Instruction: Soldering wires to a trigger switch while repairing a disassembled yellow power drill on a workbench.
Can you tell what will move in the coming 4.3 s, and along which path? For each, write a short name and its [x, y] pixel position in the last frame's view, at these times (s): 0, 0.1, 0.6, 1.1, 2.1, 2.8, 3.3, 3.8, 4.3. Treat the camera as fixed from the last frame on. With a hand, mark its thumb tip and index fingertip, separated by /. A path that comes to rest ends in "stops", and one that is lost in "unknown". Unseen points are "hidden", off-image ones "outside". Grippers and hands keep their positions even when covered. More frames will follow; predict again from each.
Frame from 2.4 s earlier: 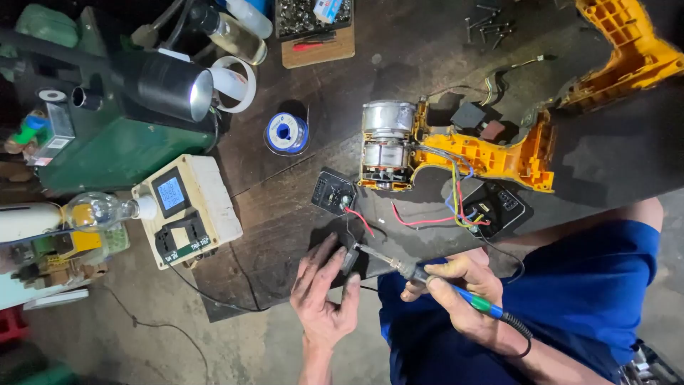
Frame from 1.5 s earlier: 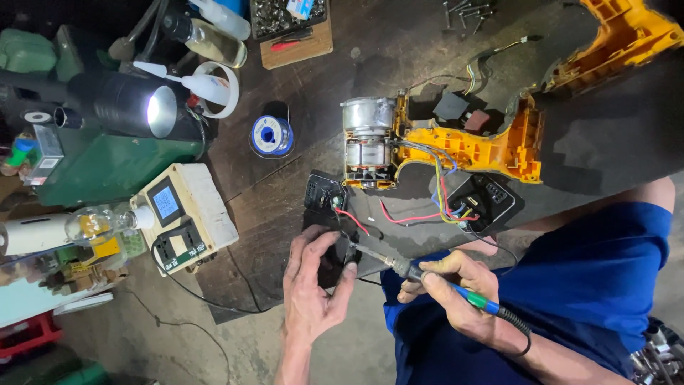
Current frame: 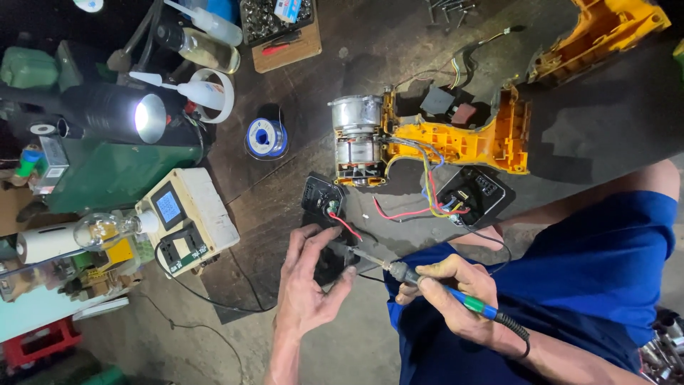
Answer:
blue and green soldering iron: [433, 283] [437, 284] [437, 294] [436, 292] [400, 292] [415, 287] [425, 292] [426, 298] [415, 306]
black trigger switch: [340, 257] [342, 257] [344, 269] [346, 267] [318, 272] [319, 269] [315, 272] [300, 286] [304, 297]
left hand: [351, 269]/[338, 230] [345, 272]/[333, 238] [338, 284]/[335, 257] [343, 279]/[337, 256] [319, 281]/[311, 267] [323, 275]/[307, 257] [315, 278]/[292, 266] [298, 307]/[287, 284] [284, 316]/[288, 295]
right hand: [419, 281]/[421, 277] [425, 280]/[424, 278] [428, 296]/[426, 286] [426, 292]/[425, 283] [395, 297]/[398, 285] [414, 289]/[412, 279] [429, 298]/[423, 281] [430, 305]/[423, 291] [413, 314]/[407, 298]

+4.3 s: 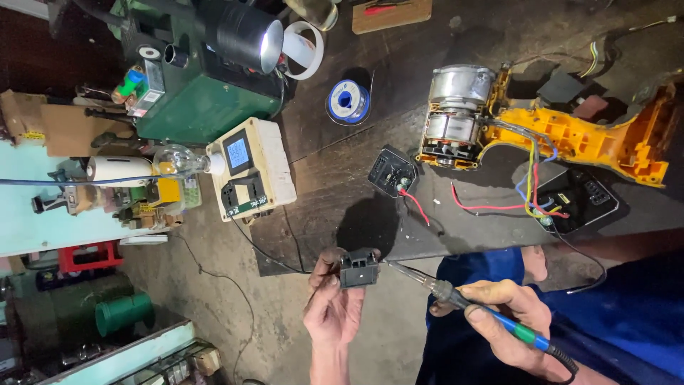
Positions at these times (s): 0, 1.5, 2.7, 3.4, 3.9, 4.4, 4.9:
left hand: [335, 281]/[342, 262] [345, 279]/[354, 265] [347, 279]/[353, 266] [333, 263]/[348, 252] stops
right hand: [471, 313]/[466, 295] [463, 304]/[465, 292] [469, 296]/[469, 287] [471, 302]/[470, 290] [463, 306]/[462, 292] stops

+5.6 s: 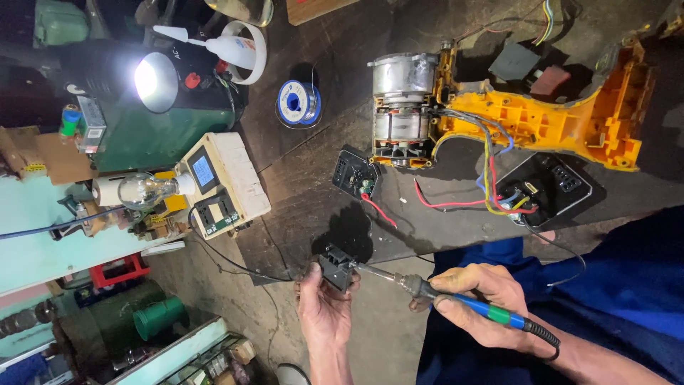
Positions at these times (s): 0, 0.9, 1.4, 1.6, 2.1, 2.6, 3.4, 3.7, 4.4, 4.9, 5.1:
blue and green soldering iron: [446, 297] [436, 288] [435, 283] [433, 280] [461, 292] [464, 304] [448, 312] [446, 309] [415, 340] [458, 327] [467, 337]
black trigger switch: [337, 266] [334, 274] [335, 275] [336, 271] [325, 273] [312, 284] [326, 295] [331, 296] [334, 291] [281, 252] [284, 226]
left hand: [316, 268]/[324, 255] [318, 297]/[314, 286] [325, 297]/[317, 287] [327, 291]/[316, 285] [329, 279]/[322, 282] [313, 305]/[309, 304] [313, 313]/[313, 299] [317, 306]/[330, 283] [323, 298]/[335, 279] [287, 263]/[268, 252] [296, 235]/[275, 223]
right hand: [439, 303]/[440, 286] [429, 302]/[425, 282] [429, 297]/[424, 279] [428, 294]/[422, 276] [458, 303]/[454, 283] [463, 315]/[456, 293] [436, 319]/[439, 307] [435, 318]/[437, 306] [419, 358]/[410, 336] [466, 347]/[466, 327] [478, 364]/[481, 342]

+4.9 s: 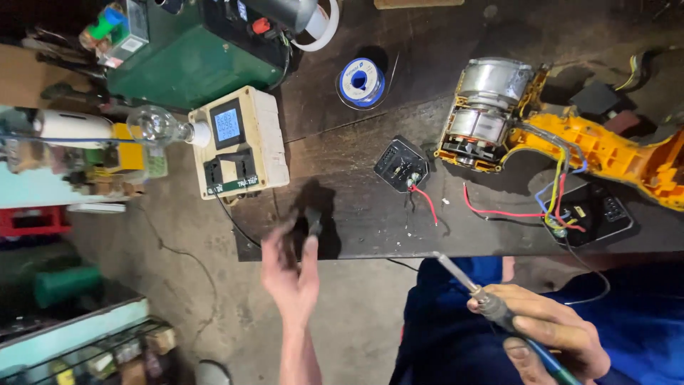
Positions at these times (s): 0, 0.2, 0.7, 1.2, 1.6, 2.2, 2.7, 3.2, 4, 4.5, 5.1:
blue and green soldering iron: [509, 323] [521, 332] [566, 342] [616, 368] [594, 375] [530, 281] [518, 239] [585, 273] [573, 267] [567, 269] [563, 272]
black trigger switch: [306, 227] [321, 199] [336, 188] [336, 188] [336, 188] [335, 200] [424, 286] [454, 269] [452, 259] stops
long red drill wire: [500, 214] [500, 214] [500, 214] [500, 214] [500, 214] [500, 214] [488, 231] [515, 259] [508, 262] stops
left hand: [309, 240]/[290, 224] [329, 212]/[311, 195] [404, 258]/[357, 219] [406, 286]/[374, 250] [469, 264]/[425, 219] [352, 202]/[321, 177] [396, 286]/[423, 257] [428, 273]/[450, 234] [432, 260]/[451, 226] [437, 255]/[454, 223] [451, 260]/[455, 223]
right hand: [512, 344]/[523, 323] [528, 360]/[540, 338] [578, 373]/[592, 355] outside/[648, 384] outside [501, 274]/[496, 269] [499, 238]/[491, 238] [532, 273]/[560, 294] [506, 257]/[554, 284] [519, 267]/[548, 282] [521, 277]/[546, 290]

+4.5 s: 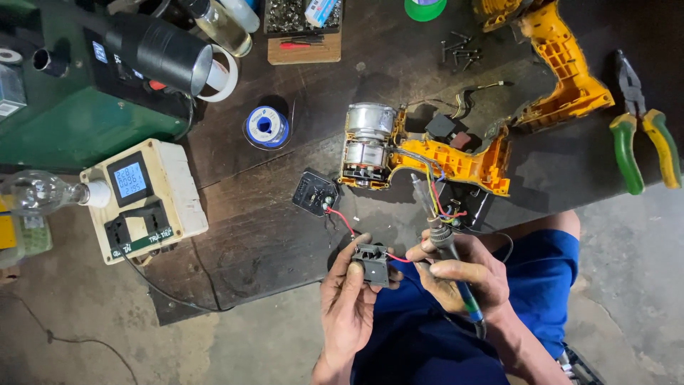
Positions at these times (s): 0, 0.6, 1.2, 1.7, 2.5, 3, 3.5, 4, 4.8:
blue and green soldering iron: [449, 253] [444, 256] [426, 266] [424, 260] [428, 257] [424, 258] [420, 257] [413, 252] [408, 253]
left hand: [356, 266]/[367, 236] [367, 267]/[367, 236] [372, 271]/[363, 236] [374, 273]/[357, 239] [374, 271]/[368, 235] [369, 270]/[363, 238] [372, 272]/[360, 239] [373, 273]/[356, 241] [371, 268]/[360, 235]
right hand: [419, 261]/[437, 266] [419, 268]/[435, 273] [407, 272]/[417, 272] [407, 267]/[417, 270] [405, 267]/[422, 264] [405, 264]/[419, 262] [403, 259]/[415, 261] [397, 260]/[407, 258] [401, 266]/[402, 262]

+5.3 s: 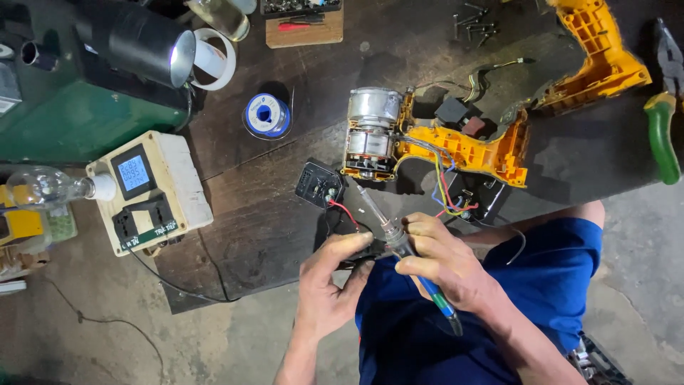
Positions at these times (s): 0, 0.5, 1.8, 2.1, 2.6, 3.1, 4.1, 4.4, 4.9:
blue and green soldering iron: [407, 257] [420, 254] [499, 286] [478, 283] [468, 284] [464, 285] [456, 278] [452, 280] [431, 297]
black trigger switch: [358, 255] [354, 236] [364, 222] stops
left hand: [370, 259]/[370, 239] [349, 243]/[374, 231] [338, 230]/[368, 214] [340, 220]/[371, 205] [344, 220]/[362, 213] [345, 221]/[362, 212] [345, 221]/[364, 212] [345, 221]/[363, 212] [357, 220]/[369, 216]
right hand: [405, 268]/[397, 264] [414, 263]/[411, 263] [479, 271]/[492, 262] [452, 271]/[457, 261] [442, 276]/[446, 267] [438, 283]/[440, 274] [433, 274]/[434, 264] [426, 279]/[430, 268] [415, 293]/[411, 288]

